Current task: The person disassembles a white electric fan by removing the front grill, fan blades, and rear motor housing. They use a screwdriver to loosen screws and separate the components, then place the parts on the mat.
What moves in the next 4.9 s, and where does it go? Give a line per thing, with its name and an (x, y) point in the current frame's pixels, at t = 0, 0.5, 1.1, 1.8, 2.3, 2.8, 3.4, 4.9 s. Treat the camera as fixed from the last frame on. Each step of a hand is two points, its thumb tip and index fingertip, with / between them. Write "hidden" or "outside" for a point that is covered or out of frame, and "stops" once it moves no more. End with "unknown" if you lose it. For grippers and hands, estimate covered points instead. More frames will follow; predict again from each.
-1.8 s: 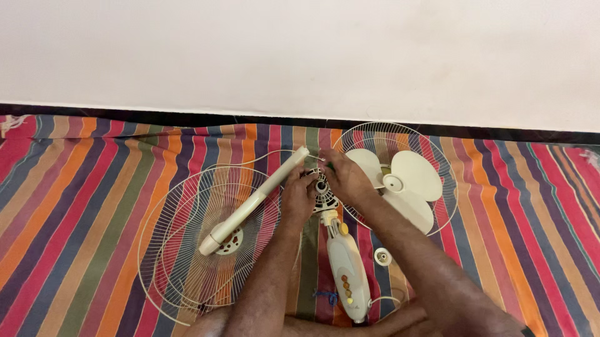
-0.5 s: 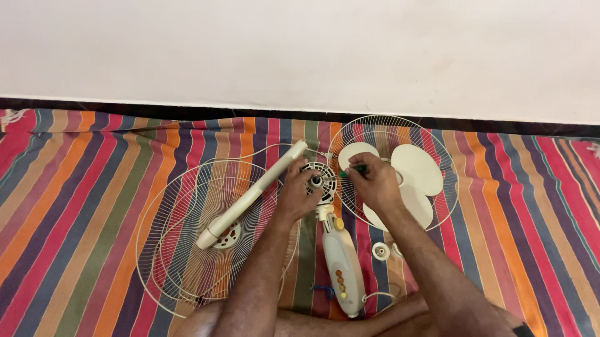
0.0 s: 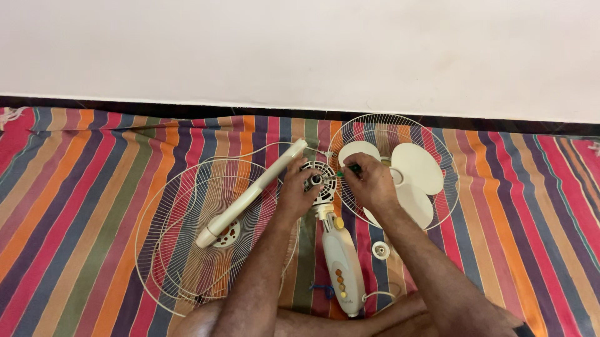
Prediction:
green-handled screwdriver: (346, 171) (334, 171) (338, 167) (337, 163) (331, 162) (339, 165) stops
left hand: (323, 188)/(319, 175) (324, 188)/(320, 173) (324, 188)/(321, 174) (324, 188)/(322, 174) (323, 189)/(321, 174) (321, 188)/(323, 175) (324, 182)/(324, 177) (326, 177)/(328, 168)
right hand: (344, 170)/(348, 163) (335, 174)/(333, 163) (330, 166)/(335, 162) (327, 164)/(336, 162) (327, 167)/(333, 161) (333, 168)/(339, 164) (330, 165)/(342, 172) (335, 168)/(337, 160)

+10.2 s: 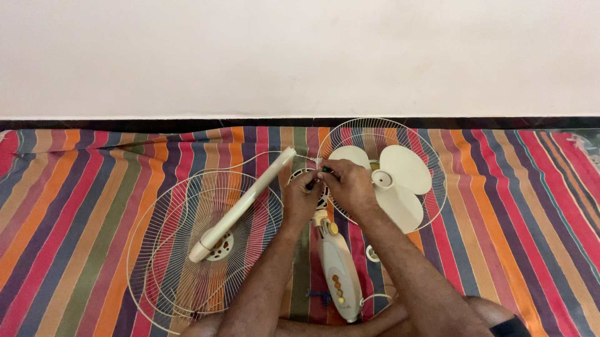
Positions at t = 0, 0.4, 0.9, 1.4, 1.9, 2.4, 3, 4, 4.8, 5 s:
green-handled screwdriver: (325, 170) (326, 169) (329, 171) (335, 170) (332, 184) (327, 186) (324, 187) (323, 184) (313, 190) (314, 190)
left hand: (322, 182)/(323, 174) (321, 181)/(322, 173) (319, 188)/(318, 174) (312, 205)/(310, 179) (307, 206)/(311, 177) (307, 207)/(312, 176) (307, 206)/(311, 176) (305, 207)/(311, 176) (311, 202)/(307, 177) (313, 202)/(307, 180)
right hand: (322, 175)/(324, 163) (322, 172)/(323, 162) (323, 170)/(326, 166) (330, 164)/(341, 167) (331, 184)/(332, 175) (326, 185)/(328, 175) (325, 189)/(323, 180) (319, 187)/(320, 179) (313, 192)/(314, 186) (314, 194)/(317, 190)

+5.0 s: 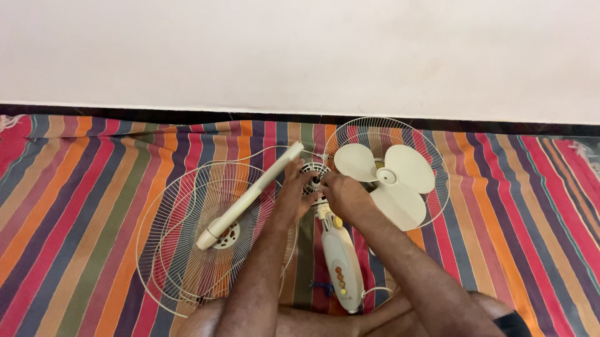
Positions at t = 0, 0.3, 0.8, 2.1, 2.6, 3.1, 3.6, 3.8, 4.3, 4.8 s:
green-handled screwdriver: (323, 184) (327, 185) (324, 186) (351, 206) (347, 206) (342, 209) (333, 187) (333, 188) (331, 184) (332, 178)
left hand: (321, 196)/(316, 174) (321, 196)/(318, 174) (320, 196)/(317, 172) (319, 185)/(319, 177) stops
right hand: (324, 188)/(326, 184) (326, 189)/(329, 186) (323, 192)/(328, 181) (355, 196)/(351, 191) (331, 205)/(334, 196) (328, 207)/(328, 198) (316, 184)/(316, 180) stops

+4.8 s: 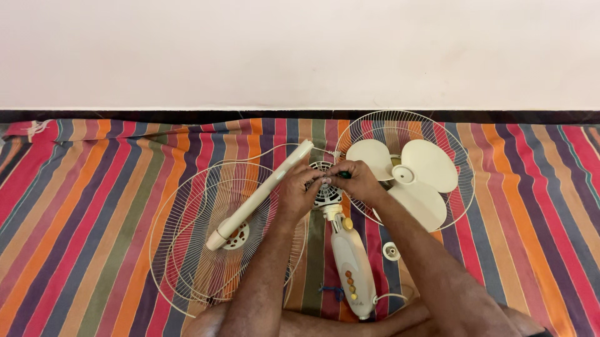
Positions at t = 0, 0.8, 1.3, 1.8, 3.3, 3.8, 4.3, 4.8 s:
white fan motor with control column: (334, 216) (333, 215) (333, 215) (334, 216) (335, 210) (335, 207) (330, 204) (330, 198)
green-handled screwdriver: (343, 175) (343, 181) (343, 182) (366, 191) hidden hidden hidden hidden
left hand: (325, 180)/(324, 174) (326, 182)/(327, 172) (326, 181)/(324, 175) (329, 181)/(321, 175) (317, 183)/(315, 179) (315, 178)/(315, 171) (310, 176)/(306, 158) (304, 169)/(306, 153)
right hand: (328, 182)/(326, 177) (326, 179)/(327, 173) (326, 180)/(325, 173) (366, 178)/(354, 169) (334, 236)/(341, 219) (333, 233)/(340, 214) (329, 232)/(337, 204) (337, 229)/(341, 203)

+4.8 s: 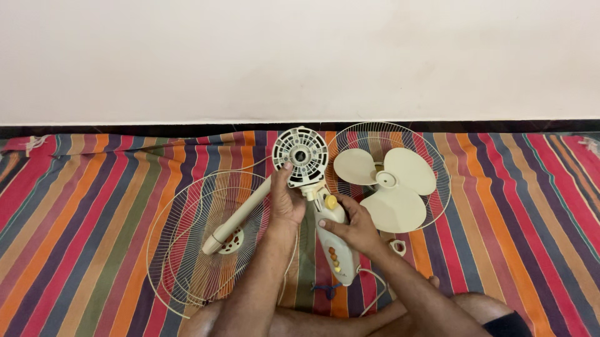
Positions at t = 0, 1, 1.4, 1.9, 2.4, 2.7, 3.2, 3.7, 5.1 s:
left hand: (290, 168)/(293, 155) (285, 165)/(292, 156) (295, 171)/(287, 146) (325, 188)/(281, 141) (323, 198)/(278, 143) (321, 204)/(277, 146) (303, 205)/(277, 150) (290, 186)/(291, 155) (279, 182)/(290, 162)
right hand: (322, 223)/(326, 200) (329, 232)/(331, 215) (327, 223)/(331, 199) (350, 171)/(338, 161) (347, 178)/(340, 160) (345, 183)/(339, 162) (340, 188)/(336, 163) (336, 195)/(339, 166) (332, 203)/(336, 190)

